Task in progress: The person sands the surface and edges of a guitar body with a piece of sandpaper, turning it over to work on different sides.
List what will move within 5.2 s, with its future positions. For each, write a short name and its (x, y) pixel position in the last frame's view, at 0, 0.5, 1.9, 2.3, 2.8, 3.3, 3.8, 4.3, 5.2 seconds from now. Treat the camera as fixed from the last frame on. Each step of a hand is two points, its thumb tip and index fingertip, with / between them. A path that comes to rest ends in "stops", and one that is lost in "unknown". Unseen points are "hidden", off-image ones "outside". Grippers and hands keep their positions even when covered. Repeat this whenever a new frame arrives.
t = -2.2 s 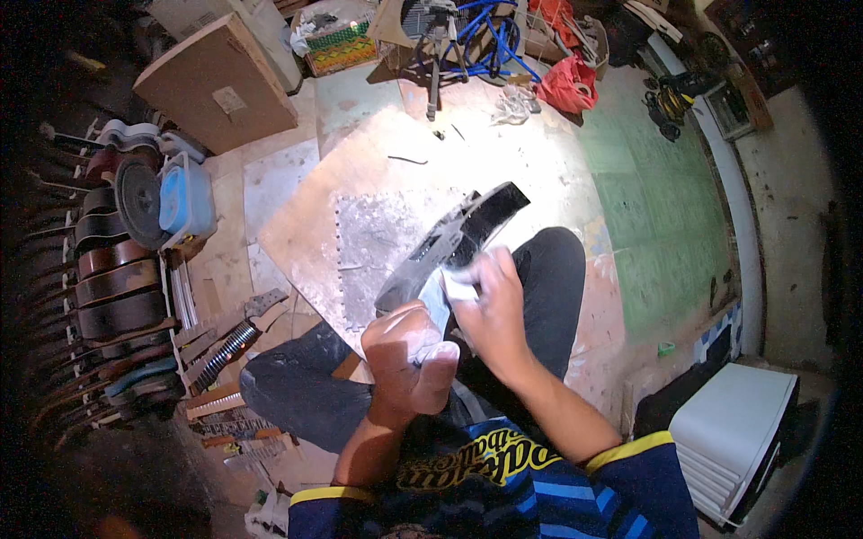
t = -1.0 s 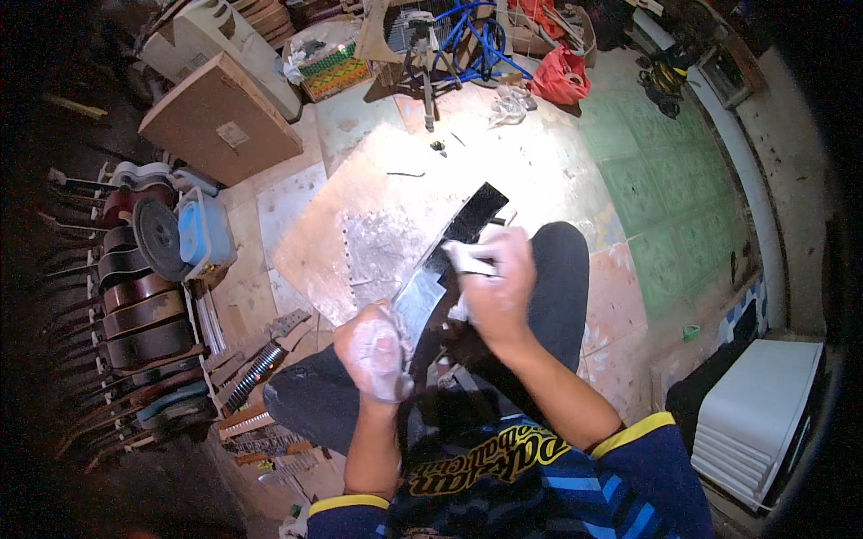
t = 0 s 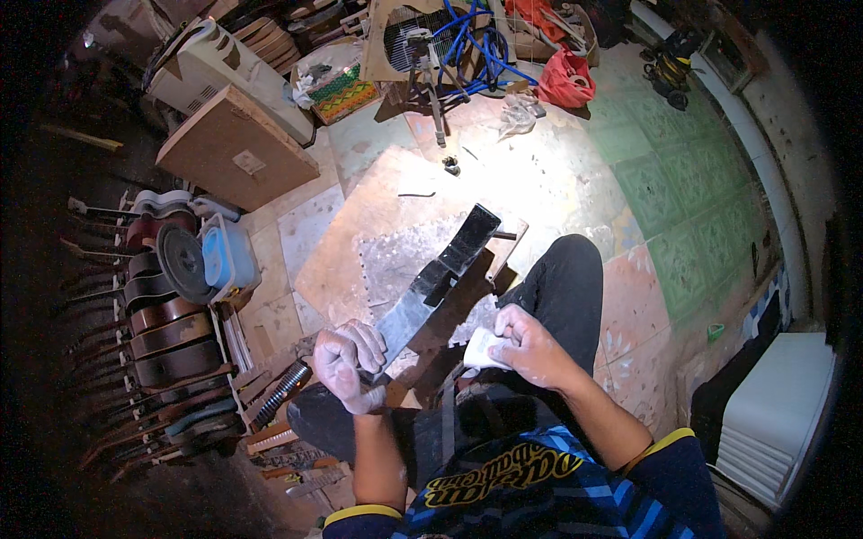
black electric guitar body: (436, 287) (450, 295) (412, 324) (413, 326) (436, 310) (450, 289) (449, 280) (433, 272) (422, 267)
folded white sandpaper: (485, 350) (466, 332) (461, 362) (454, 353) (452, 331) (439, 327) (438, 293) (403, 357) (464, 352)
left hand: (340, 363)/(351, 360) (429, 395)/(415, 386) (453, 435)/(425, 402) (456, 441)/(424, 402) (456, 409)/(410, 383) (437, 393)/(395, 353) (392, 357)/(363, 319) (346, 320)/(338, 280) (288, 296)/(328, 303)
right hand: (489, 348)/(489, 342) (472, 359)/(454, 331) (502, 362)/(452, 353) (500, 376)/(449, 368) (478, 377)/(445, 351) (454, 371)/(432, 339) (469, 329)/(436, 297) (437, 360)/(383, 300) (475, 369)/(457, 338)

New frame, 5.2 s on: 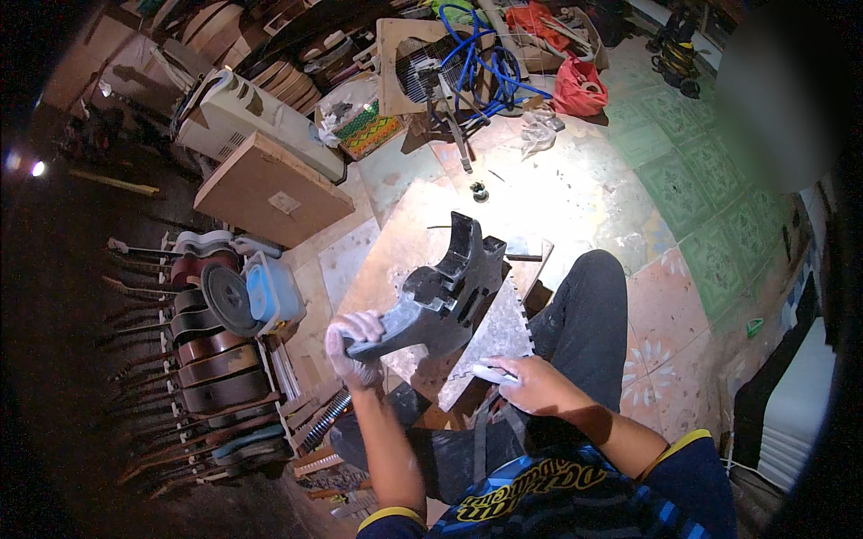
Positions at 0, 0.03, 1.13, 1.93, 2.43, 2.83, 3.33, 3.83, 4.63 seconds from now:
black electric guitar body: (442, 299) (442, 299) (449, 309) (457, 322) (452, 330) (461, 319) (455, 301) stops
folded white sandpaper: (491, 375) (490, 373) (443, 336) (438, 387) (441, 409) (458, 342) (517, 338) (485, 341) (460, 341)
left hand: (322, 332)/(359, 336) (322, 331)/(355, 340) (363, 394)/(408, 380) (401, 447)/(433, 400) (438, 461)/(449, 410) (434, 419)/(441, 377) (386, 341)/(391, 355) (452, 357)/(431, 375) (424, 356)/(420, 375)
right hand: (500, 390)/(484, 362) (499, 387)/(482, 360) (478, 363)/(439, 336) (477, 407)/(433, 381) (478, 398)/(439, 389) (493, 368)/(459, 340) (524, 362)/(509, 335) (492, 368)/(477, 329) (486, 358)/(454, 331)

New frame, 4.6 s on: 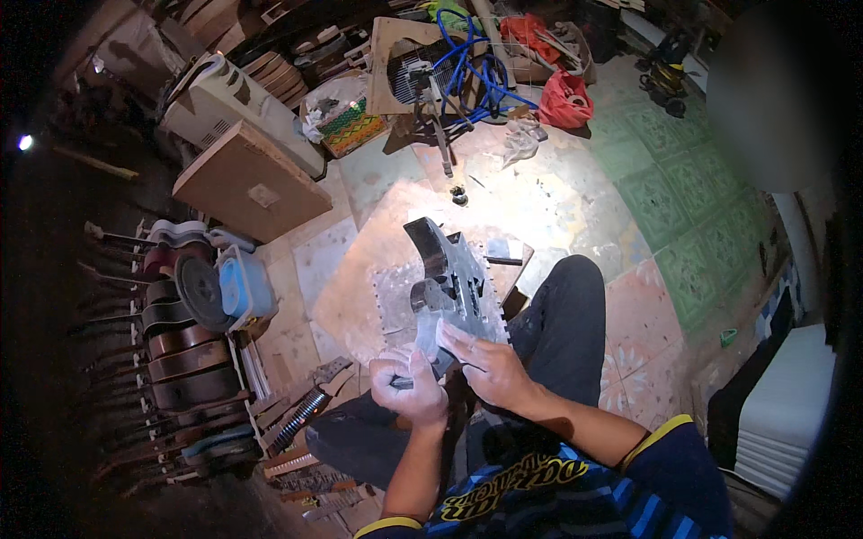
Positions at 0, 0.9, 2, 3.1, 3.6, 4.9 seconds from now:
black electric guitar body: (448, 296) (448, 295) (397, 319) (408, 346) (417, 341) (418, 344)
folded white sandpaper: (445, 337) (436, 316) (419, 296) (454, 330) (473, 341) (464, 315)
left hand: (411, 350)/(406, 370) (399, 354)/(396, 375) (372, 334)/(336, 309) (489, 300)/(468, 279) (503, 303)/(483, 277) (496, 325)/(477, 288)
right hand: (470, 354)/(440, 326) (460, 351)/(432, 316) (441, 334)/(416, 293) (515, 349)/(445, 327) (530, 354)/(463, 336) (526, 358)/(456, 325)

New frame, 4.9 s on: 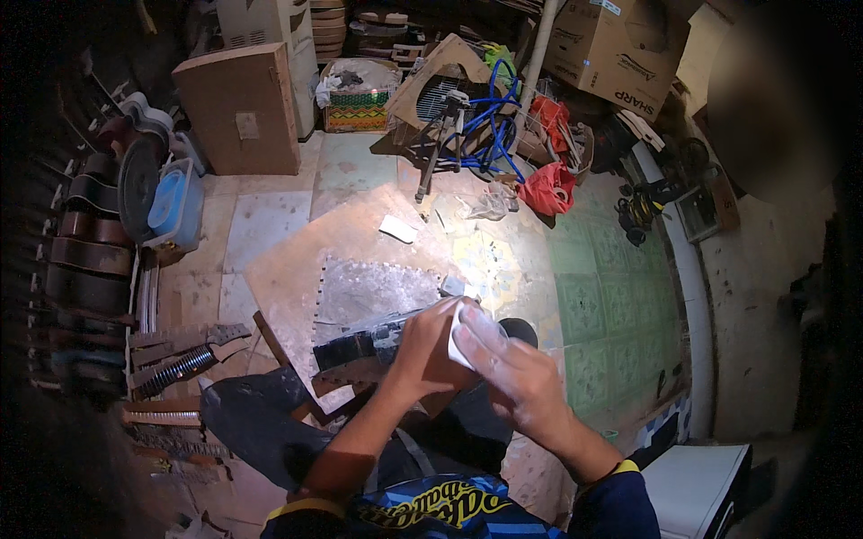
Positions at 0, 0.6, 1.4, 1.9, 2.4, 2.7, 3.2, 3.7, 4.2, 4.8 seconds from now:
black electric guitar body: (387, 348) (388, 346) (405, 327) (414, 308) (414, 312) (406, 316) (371, 327) (378, 328) (383, 314) (376, 323)
folded white sandpaper: (461, 337) (454, 362) (479, 355) (383, 350) (382, 356) (364, 344) (367, 299) (404, 272) (354, 323) (346, 350)
left hand: (470, 356)/(466, 317) (476, 360)/(464, 327) (416, 338)/(425, 314) (375, 362)/(375, 307) (377, 359)/(370, 309) (385, 365)/(354, 320) (348, 346)/(316, 328) (334, 346)/(312, 324) (296, 392)/(308, 319) (334, 365)/(320, 332)
right hand: (496, 392)/(462, 343) (479, 404)/(454, 358) (491, 389)/(475, 346) (406, 387)/(389, 344) (405, 387)/(380, 345) (388, 385)/(368, 333) (389, 325)/(370, 290) (400, 304)/(395, 271) (367, 368)/(345, 324) (362, 387)/(336, 348)

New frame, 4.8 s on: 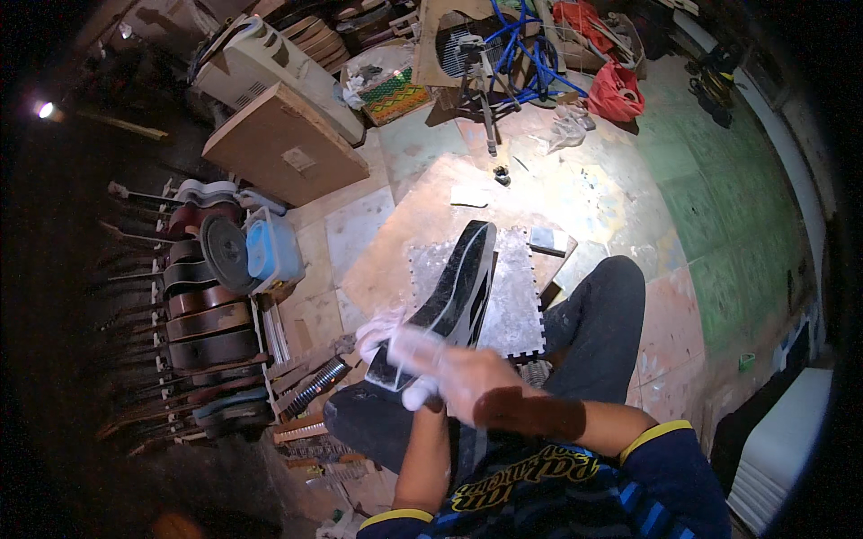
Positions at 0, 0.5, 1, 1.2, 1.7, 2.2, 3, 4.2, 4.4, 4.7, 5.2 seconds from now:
black electric guitar body: (445, 310) (429, 324) (433, 309) (430, 312) (429, 308) (437, 305) (450, 304) (460, 299) (446, 308) (441, 303) (437, 305)
folded white sandpaper: (410, 349) (465, 240) (488, 241) (469, 241) (455, 249) (468, 234) (491, 232) (450, 321) (472, 265) (543, 239) (559, 321)
left hand: (406, 364)/(396, 332) (391, 358)/(380, 341) (379, 368)/(350, 360) (378, 369)/(349, 361) (379, 371)/(350, 361) (384, 368)/(355, 358) (394, 365)/(366, 355) (442, 357)/(435, 318) (448, 326)/(420, 316) (421, 315)/(380, 310) (357, 262)/(360, 265)
right hand: (435, 379)/(397, 350) (481, 275)/(456, 239) (490, 258)/(474, 230) (480, 269)/(463, 231) (468, 273)/(462, 233) (477, 260)/(468, 223) (496, 258)/(477, 230) (474, 340)/(438, 308) (492, 286)/(471, 260) (545, 263)/(536, 244) (558, 337)/(547, 318)

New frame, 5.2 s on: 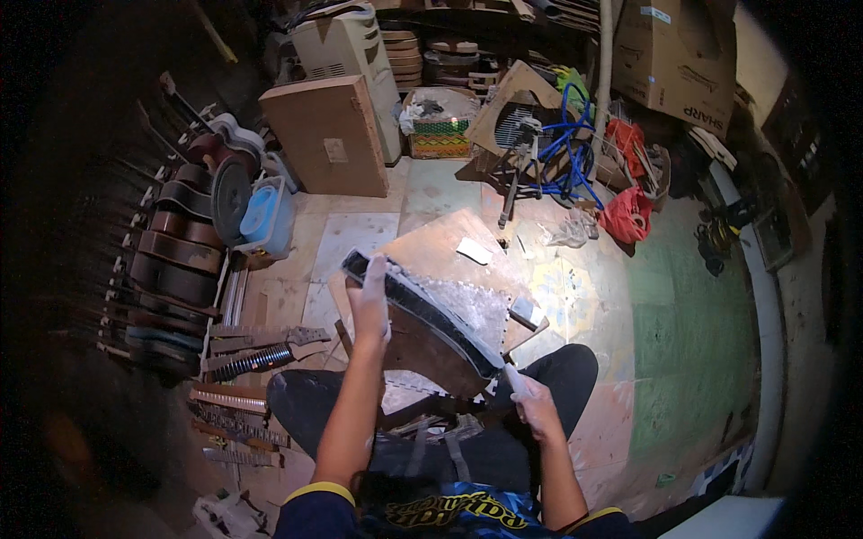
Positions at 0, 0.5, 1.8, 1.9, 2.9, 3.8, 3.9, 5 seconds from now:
black electric guitar body: (425, 323) (480, 296) (427, 343) (427, 342) (415, 336) (417, 337) (415, 337) (430, 335)
folded white sandpaper: (514, 380) (519, 262) (557, 287) (555, 285) (447, 315) (452, 300) (460, 295) (514, 258)
left hand: (375, 258)/(373, 262) (495, 297)/(482, 252) (398, 351)/(377, 322) (398, 350)/(378, 320) (387, 338)/(370, 313) stops
right hand: (509, 393)/(503, 375) (498, 283)/(510, 242) (546, 295)/(550, 277) (547, 296)/(554, 271) (468, 340)/(448, 314) (454, 327)/(443, 296) (462, 319)/(455, 287) (509, 288)/(510, 256)

